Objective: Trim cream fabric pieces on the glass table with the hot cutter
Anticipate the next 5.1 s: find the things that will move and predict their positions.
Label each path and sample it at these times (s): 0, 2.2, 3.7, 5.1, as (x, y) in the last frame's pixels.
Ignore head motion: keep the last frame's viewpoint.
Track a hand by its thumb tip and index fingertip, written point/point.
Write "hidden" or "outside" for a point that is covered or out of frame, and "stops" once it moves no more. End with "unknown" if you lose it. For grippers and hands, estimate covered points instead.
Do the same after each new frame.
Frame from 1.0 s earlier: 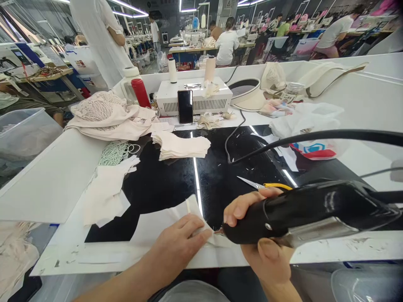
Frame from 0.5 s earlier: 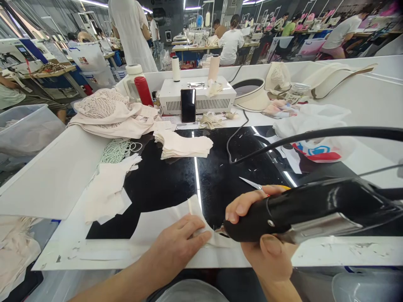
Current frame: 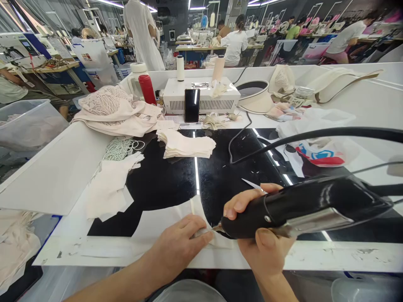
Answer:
black handheld hot cutter: (299, 208) hidden (314, 152) (314, 152)
cream fabric piece: (173, 221) (185, 149) (184, 145) (184, 145)
left hand: (200, 240)/(212, 236) (178, 135)/(176, 133) (106, 174)/(107, 178) unknown
right hand: (260, 225)/(264, 190) (203, 140)/(200, 137) (191, 211)/(184, 215) unknown

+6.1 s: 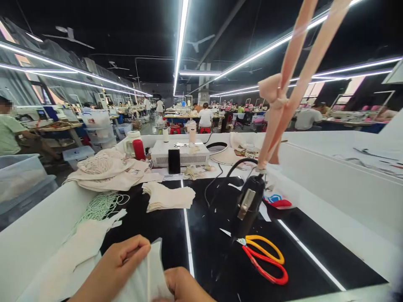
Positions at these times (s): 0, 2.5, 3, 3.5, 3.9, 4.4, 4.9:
black handheld hot cutter: (248, 206) hidden hidden (243, 207) (243, 212) (233, 255) (222, 280)
cream fabric piece: (146, 277) (167, 262) (169, 257) (169, 262) (169, 263) (167, 264) (168, 267)
left hand: (148, 242)/(142, 260) (190, 283)/(189, 268) (193, 275)/(192, 259) (186, 291)/(188, 278) (182, 287)/(185, 273) (186, 298)/(185, 293) (196, 300)/outside

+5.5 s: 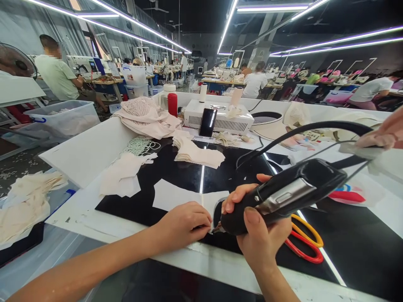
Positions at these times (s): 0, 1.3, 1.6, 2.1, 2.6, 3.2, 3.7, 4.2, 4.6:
black handheld hot cutter: (283, 195) (290, 194) (289, 195) (286, 196) (288, 191) (287, 192) (286, 192) (312, 194) (304, 177)
cream fabric piece: (187, 200) (187, 198) (187, 198) (187, 198) (187, 198) (187, 198) (187, 198) (185, 208) (177, 204)
left hand: (209, 228)/(210, 233) (207, 222)/(212, 228) (206, 225)/(211, 231) (205, 227)/(209, 232) (205, 226)/(210, 231) (206, 226)/(211, 231) (206, 227)/(212, 229) (204, 249)/(207, 245) (216, 226)/(221, 228)
right hand: (244, 203)/(259, 179) (244, 204)/(259, 181) (244, 203)/(259, 181) (245, 204)/(260, 181) (247, 198)/(263, 177) (243, 197)/(259, 177) (241, 197)/(257, 178) (257, 196)/(274, 177) (267, 177)/(283, 169)

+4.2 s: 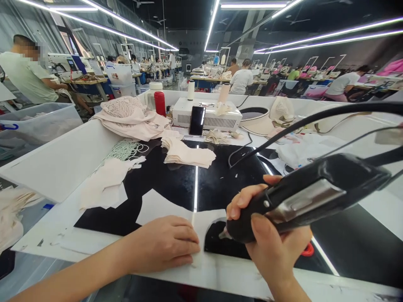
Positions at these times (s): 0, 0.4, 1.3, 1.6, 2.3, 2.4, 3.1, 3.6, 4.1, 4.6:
black handheld hot cutter: (305, 197) (295, 175) (284, 169) (283, 169) (282, 169) (286, 169) (291, 170) (291, 171) (297, 179) (299, 181)
cream fabric piece: (176, 215) (167, 211) (165, 213) (165, 213) (166, 213) (165, 213) stops
left hand: (198, 259)/(202, 253) (210, 231)/(215, 233) (217, 213)/(216, 222) (219, 210)/(219, 216) (218, 213)/(217, 224) (218, 214)/(216, 223) (218, 213)/(216, 224) (219, 215)/(221, 222) (220, 216)/(220, 222) (203, 216)/(211, 218)
right hand: (249, 202)/(265, 178) (258, 177)/(273, 168) (247, 177)/(263, 178) (247, 177)/(263, 178) (247, 177)/(262, 177) (249, 175)/(264, 177) (252, 175)/(269, 177) (253, 175)/(269, 177) (255, 184)/(273, 180) (254, 187)/(272, 181)

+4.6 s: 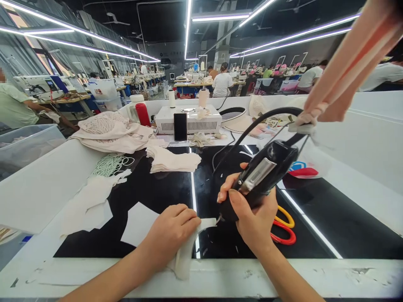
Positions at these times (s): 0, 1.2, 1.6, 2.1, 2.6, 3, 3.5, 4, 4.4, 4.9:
black handheld hot cutter: (259, 176) (240, 170) (248, 171) (247, 177) (258, 177) (255, 179) (255, 181) (265, 195) (267, 199) (250, 182)
cream fabric piece: (150, 225) (154, 225) (154, 226) (153, 226) (153, 226) (153, 226) (153, 227) (165, 221) (169, 220) (170, 219)
left hand: (191, 222)/(199, 223) (194, 228)/(202, 234) (192, 228)/(202, 234) (193, 229)/(203, 232) (191, 228)/(203, 230) (191, 228)/(203, 228) (177, 245)/(192, 243) (178, 236)/(193, 234) (212, 275)/(206, 233) (215, 286)/(208, 233)
right hand: (225, 187)/(240, 179) (214, 178)/(228, 163) (220, 177)/(233, 163) (219, 187)/(231, 169) (225, 186)/(240, 168) (224, 187)/(238, 169) (223, 188)/(239, 172) (224, 204)/(241, 182) (224, 209)/(242, 187) (218, 189)/(235, 171)

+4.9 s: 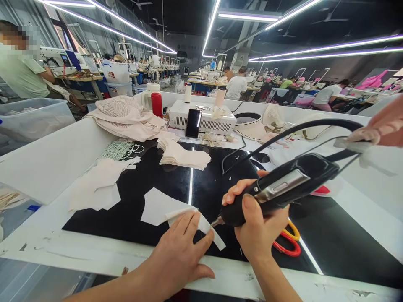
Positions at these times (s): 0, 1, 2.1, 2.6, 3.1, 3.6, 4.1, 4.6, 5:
black handheld hot cutter: (278, 188) (271, 188) (253, 175) (243, 173) (275, 190) (301, 201) (292, 202) (292, 203) (286, 204)
cream fabric piece: (174, 211) (178, 212) (177, 211) (180, 209) (183, 212) (179, 214) (176, 216) (176, 220) (175, 217)
left hand: (212, 281)/(212, 231) (212, 284)/(209, 237) (211, 287)/(208, 237) (180, 234)/(192, 228) (181, 224)/(188, 224) (186, 228)/(187, 230) (190, 227)/(191, 239) (203, 249)/(209, 251) (203, 244)/(210, 239)
right hand: (241, 190)/(260, 174) (233, 194)/(250, 178) (224, 180)/(239, 167) (220, 175)/(233, 163) (244, 189)/(256, 173) (256, 204)/(268, 183) (249, 209)/(261, 188) stops

